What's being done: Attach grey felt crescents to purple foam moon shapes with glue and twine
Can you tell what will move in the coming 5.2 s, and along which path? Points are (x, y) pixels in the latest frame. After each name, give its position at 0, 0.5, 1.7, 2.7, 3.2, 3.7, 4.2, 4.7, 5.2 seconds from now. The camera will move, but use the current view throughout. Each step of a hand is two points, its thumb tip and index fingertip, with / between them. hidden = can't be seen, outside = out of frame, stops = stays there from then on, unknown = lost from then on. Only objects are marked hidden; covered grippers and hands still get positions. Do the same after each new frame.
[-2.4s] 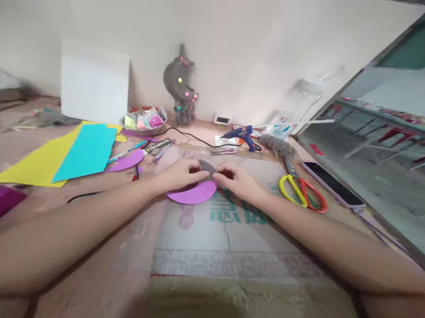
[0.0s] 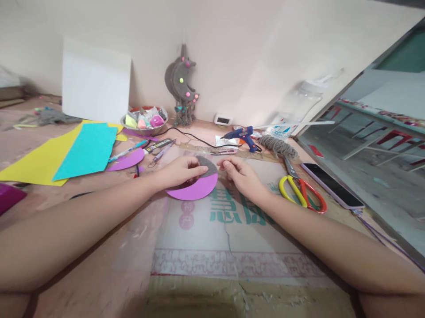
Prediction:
right hand: (224, 162)/(219, 166) (231, 159)/(237, 171) (216, 174)/(214, 174) (217, 175)/(213, 173) (219, 173)/(216, 176) (232, 158)/(231, 168) (225, 164)/(226, 167) (219, 172)/(218, 163) (218, 170)/(215, 172)

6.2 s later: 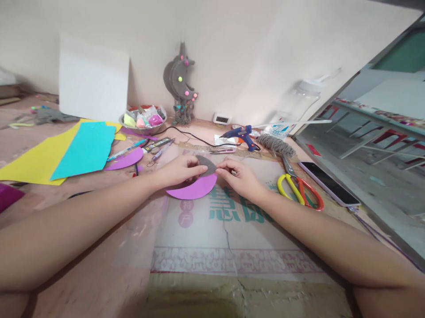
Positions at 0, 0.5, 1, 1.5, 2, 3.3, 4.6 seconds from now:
left hand: (209, 169)/(198, 175) (209, 169)/(198, 176) (208, 163)/(199, 174) (207, 159)/(200, 173) (206, 160)/(199, 169) (208, 166)/(201, 172) (207, 164)/(201, 169)
right hand: (217, 170)/(215, 172) (219, 169)/(216, 173) (216, 170)/(220, 178) stops

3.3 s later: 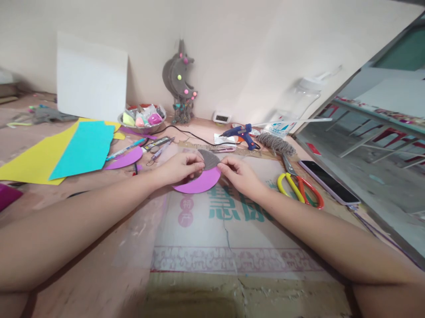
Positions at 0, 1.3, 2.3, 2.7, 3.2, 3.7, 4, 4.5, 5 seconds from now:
left hand: (208, 165)/(201, 171) (207, 163)/(201, 168) (207, 165)/(200, 169) (208, 166)/(200, 171) (208, 167)/(200, 172) (208, 167)/(200, 171) (208, 167)/(200, 172) (208, 166)/(199, 172) (204, 158)/(199, 163)
right hand: (218, 165)/(222, 173) (217, 167)/(221, 175) (216, 168)/(221, 176) (217, 166)/(214, 167) (216, 169)/(213, 171) (216, 169)/(215, 173) (217, 168)/(217, 174) (220, 164)/(219, 172) (216, 169)/(220, 171)

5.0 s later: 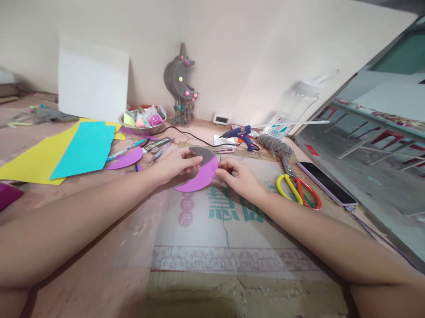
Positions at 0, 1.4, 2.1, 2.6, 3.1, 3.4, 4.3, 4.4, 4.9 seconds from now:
purple foam crescent with grey tip: (205, 172) (214, 161) (213, 166) (213, 164) stops
blue hot glue gun: (240, 133) (240, 133) (238, 134) (262, 129) (242, 175) (237, 176) (234, 176) stops
right hand: (216, 170)/(220, 171) (255, 143)/(261, 139) (236, 144)/(239, 142) (250, 139)/(247, 143) (231, 181)/(231, 182) (226, 183)/(233, 185) stops

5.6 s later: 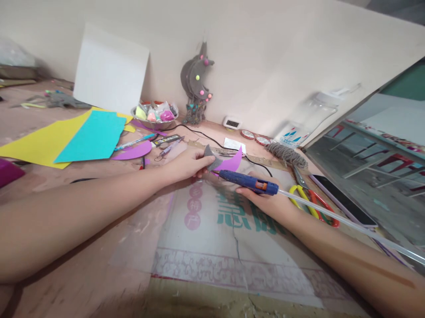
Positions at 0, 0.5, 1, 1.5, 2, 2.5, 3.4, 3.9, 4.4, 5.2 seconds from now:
blue hot glue gun: (249, 182) (250, 181) (250, 181) (251, 179) (254, 177) (255, 176) (257, 173) stops

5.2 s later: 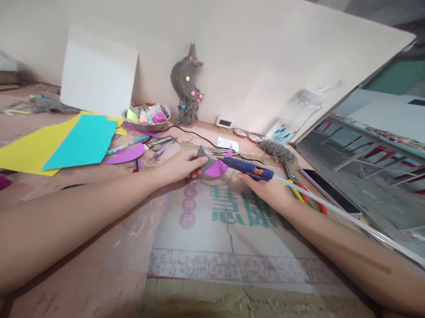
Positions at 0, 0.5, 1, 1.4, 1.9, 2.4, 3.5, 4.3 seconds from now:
blue hot glue gun: (248, 168) (251, 168) (250, 168) (249, 168) (249, 167) (249, 168) (252, 170) (252, 133)
right hand: (238, 174)/(240, 168) (240, 173)/(238, 169) (238, 174)/(236, 170) (239, 174)/(238, 172) (238, 173)/(241, 169) (238, 174)/(240, 169) (241, 174)/(245, 176) (247, 138)/(249, 140)

